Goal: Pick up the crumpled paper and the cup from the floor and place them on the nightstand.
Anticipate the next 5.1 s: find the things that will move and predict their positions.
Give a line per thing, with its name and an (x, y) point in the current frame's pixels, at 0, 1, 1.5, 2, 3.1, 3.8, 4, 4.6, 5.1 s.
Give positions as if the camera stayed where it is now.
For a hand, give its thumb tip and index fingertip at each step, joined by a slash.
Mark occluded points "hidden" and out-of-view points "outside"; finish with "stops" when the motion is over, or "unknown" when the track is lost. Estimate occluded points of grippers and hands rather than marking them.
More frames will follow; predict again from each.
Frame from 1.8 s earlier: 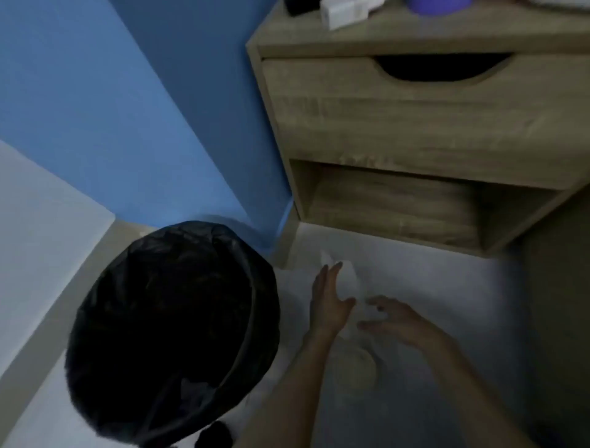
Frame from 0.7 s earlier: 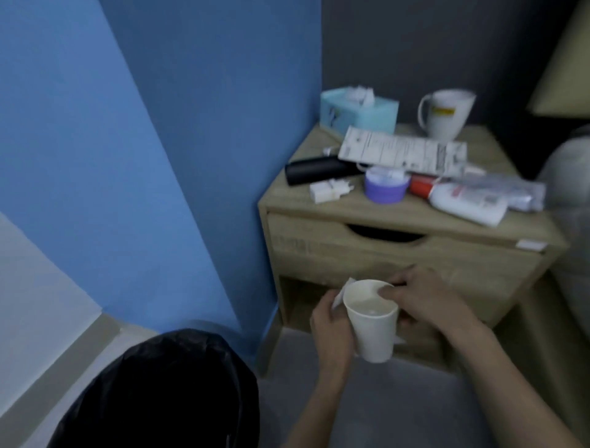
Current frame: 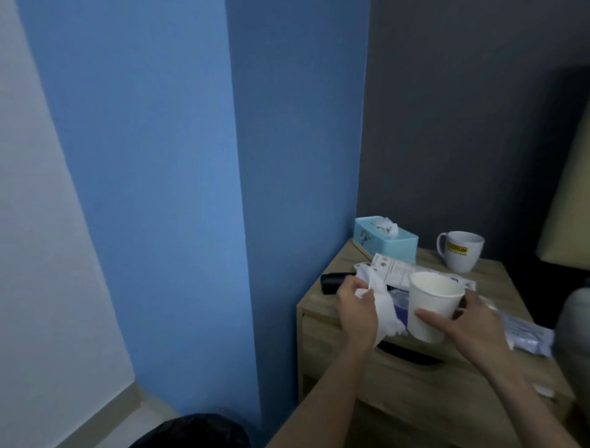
white paper cup: (432, 305) (420, 292) (425, 293) (424, 295) (421, 294) (419, 290) stops
large crumpled white tissue: (383, 303) (388, 289) (393, 303) (392, 326) (391, 294) (383, 283) stops
left hand: (369, 292)/(370, 291) (381, 286)/(385, 286) (382, 292)/(374, 268) (380, 335)/(371, 305) (381, 297)/(387, 279) (384, 290)/(390, 280) (389, 305)/(394, 294) (412, 262)/(414, 253) unknown
right hand: (415, 314)/(448, 293) (405, 305)/(436, 284) (417, 309)/(458, 278) (451, 341)/(472, 303) (416, 299)/(441, 279) (425, 300)/(449, 269) (432, 304)/(449, 269) (454, 270)/(454, 248) unknown

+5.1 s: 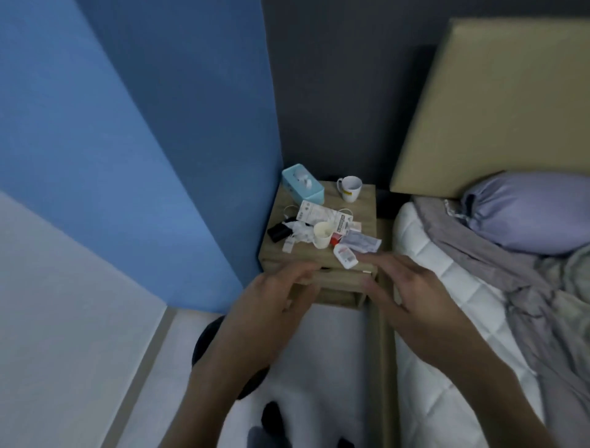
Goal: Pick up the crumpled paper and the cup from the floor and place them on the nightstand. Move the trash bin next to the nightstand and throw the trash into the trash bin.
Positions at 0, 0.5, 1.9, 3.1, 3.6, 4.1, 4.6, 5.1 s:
trash bin with black liner: (221, 356) (221, 356) (221, 356) (258, 347) (313, 350) (326, 347) (303, 339) (303, 339)
left hand: (317, 286)/(323, 267) (238, 252)/(251, 234) (337, 325)/(323, 320) (275, 377)/(272, 373) (335, 382)/(330, 383) (305, 317)/(290, 324) (306, 233)/(298, 222) (311, 235)/(307, 233)
right hand: (363, 281)/(350, 259) (278, 244)/(268, 235) (338, 312)/(325, 314) (283, 333)/(278, 330) (339, 335)/(335, 333) (324, 299)/(319, 300) (328, 237)/(321, 214) (327, 243)/(317, 224)

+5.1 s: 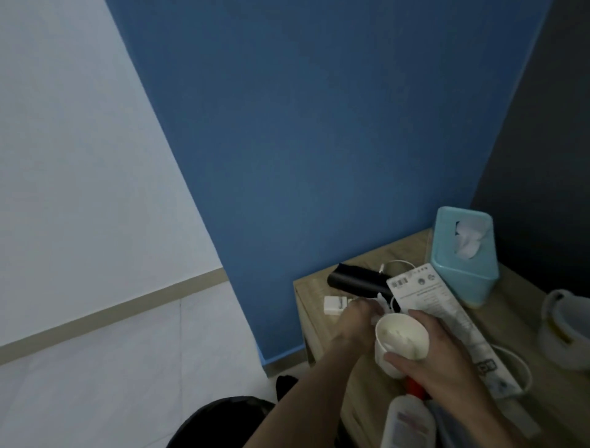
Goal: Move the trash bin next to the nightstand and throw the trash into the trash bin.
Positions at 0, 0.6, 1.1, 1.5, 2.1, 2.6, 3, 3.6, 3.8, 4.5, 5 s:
white paper cup: (400, 344) (377, 306) (228, 351) (229, 427) outside outside stops
large crumpled white tissue: (359, 319) (359, 319) (359, 319) (359, 319) (359, 319) (359, 319) (359, 319) (387, 337) (390, 336) (291, 321) (194, 341)
small crumpled white tissue: (383, 302) (310, 279) (164, 369) outside outside hidden hidden hidden hidden hidden outside
left hand: (382, 323)/(383, 316) (298, 298)/(307, 296) (151, 405)/(161, 392) outside outside (240, 372)/(249, 360) (372, 344)/(358, 305) (377, 350)/(377, 344) (366, 341)/(368, 341) (263, 335)/(261, 337) (168, 364)/(166, 368)
right hand: (385, 364)/(403, 314) (356, 327)/(370, 279) (194, 394)/(216, 330) outside/(219, 411) outside/(247, 438) (268, 377)/(272, 351) (415, 357)/(432, 324) (426, 361)/(455, 320) (423, 363)/(452, 319) (388, 348)/(400, 322) (179, 370)/(190, 335)

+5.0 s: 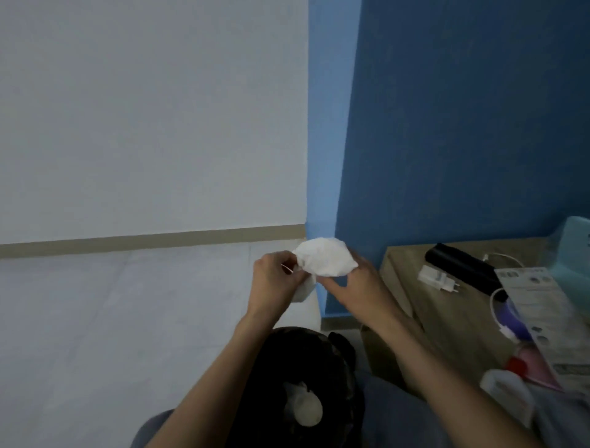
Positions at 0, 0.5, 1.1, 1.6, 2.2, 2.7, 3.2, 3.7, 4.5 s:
large crumpled white tissue: (323, 260) (288, 346) (296, 377) (311, 379) stops
scissors packaging card: (549, 325) (549, 325) (549, 325) (549, 325) (549, 325) (555, 329) (475, 291) (321, 349) (286, 341)
left hand: (305, 269)/(303, 271) (270, 361)/(266, 367) (286, 389)/(281, 389) (334, 314)/(333, 302) (457, 320)/(455, 314) (458, 321)/(451, 313) (399, 301)/(388, 285) (245, 366)/(239, 370) (240, 393)/(239, 400)
right hand: (318, 274)/(326, 252) (299, 355)/(298, 310) (304, 385)/(302, 348) (372, 323)/(374, 294) (572, 328)/outside (589, 336)/(587, 339) (505, 301)/(501, 300) (333, 356)/(324, 355) (337, 386)/(355, 370)

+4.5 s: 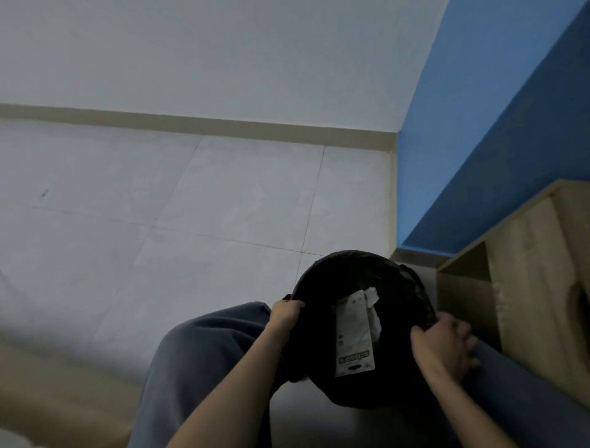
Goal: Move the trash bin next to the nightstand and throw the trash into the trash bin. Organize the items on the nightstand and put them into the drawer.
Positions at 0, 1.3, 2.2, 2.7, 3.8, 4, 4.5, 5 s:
trash bin with black liner: (361, 328) (359, 253) (370, 268) stops
wooden drawer: (539, 296) (539, 296) (539, 296) (539, 296) (539, 296) (539, 296) (546, 383) (498, 355)
left hand: (301, 307)/(298, 312) (333, 248)/(326, 242) outside outside outside/(565, 311) (588, 327)/(568, 336) outside/(551, 328) (527, 353)/(496, 317)
right hand: (414, 333)/(439, 322) (461, 266)/(462, 256) outside outside outside outside outside outside

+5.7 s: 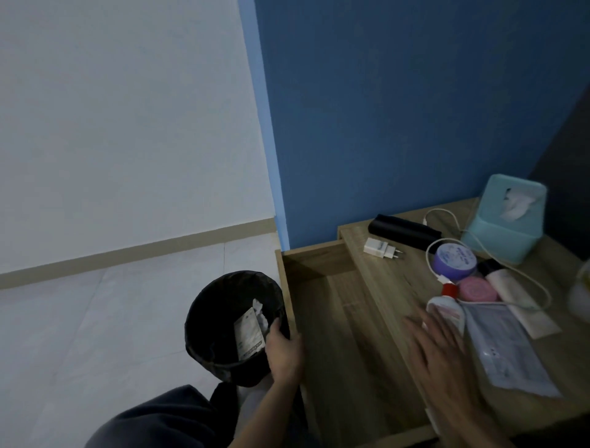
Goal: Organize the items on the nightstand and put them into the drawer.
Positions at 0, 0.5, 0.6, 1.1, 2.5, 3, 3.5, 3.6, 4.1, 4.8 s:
wooden drawer: (295, 356) (301, 334) stops
white bottle with red cap: (446, 312) (446, 312) (446, 312) (419, 333) (319, 342) (335, 345) stops
face mask in plastic packet: (509, 349) (509, 349) (509, 349) (482, 357) (361, 331) stops
round pink tin: (478, 291) (478, 291) (478, 291) (478, 291) (478, 291) (478, 291) (495, 299) (487, 297) (475, 284) (449, 243)
white tube with black cap: (518, 298) (518, 298) (518, 298) (518, 298) (518, 298) (518, 298) (520, 294) (521, 294) (521, 297) (579, 276)
left hand: (303, 333)/(280, 317) (485, 332)/(447, 300) (473, 333)/(440, 303) (423, 339)/(400, 326) (347, 316)/(328, 304) (485, 297)/(486, 277) (489, 314)/(478, 284) (487, 315)/(467, 284) (485, 301)/(476, 280) (434, 250)/(437, 224)
right hand: (413, 332)/(407, 327) (487, 357)/(521, 374) (469, 358)/(514, 369) (463, 377)/(476, 372) (406, 339)/(401, 327) (506, 314)/(527, 317) (494, 318)/(532, 306) (497, 316)/(543, 303) (500, 318)/(547, 298) (536, 313)/(568, 288)

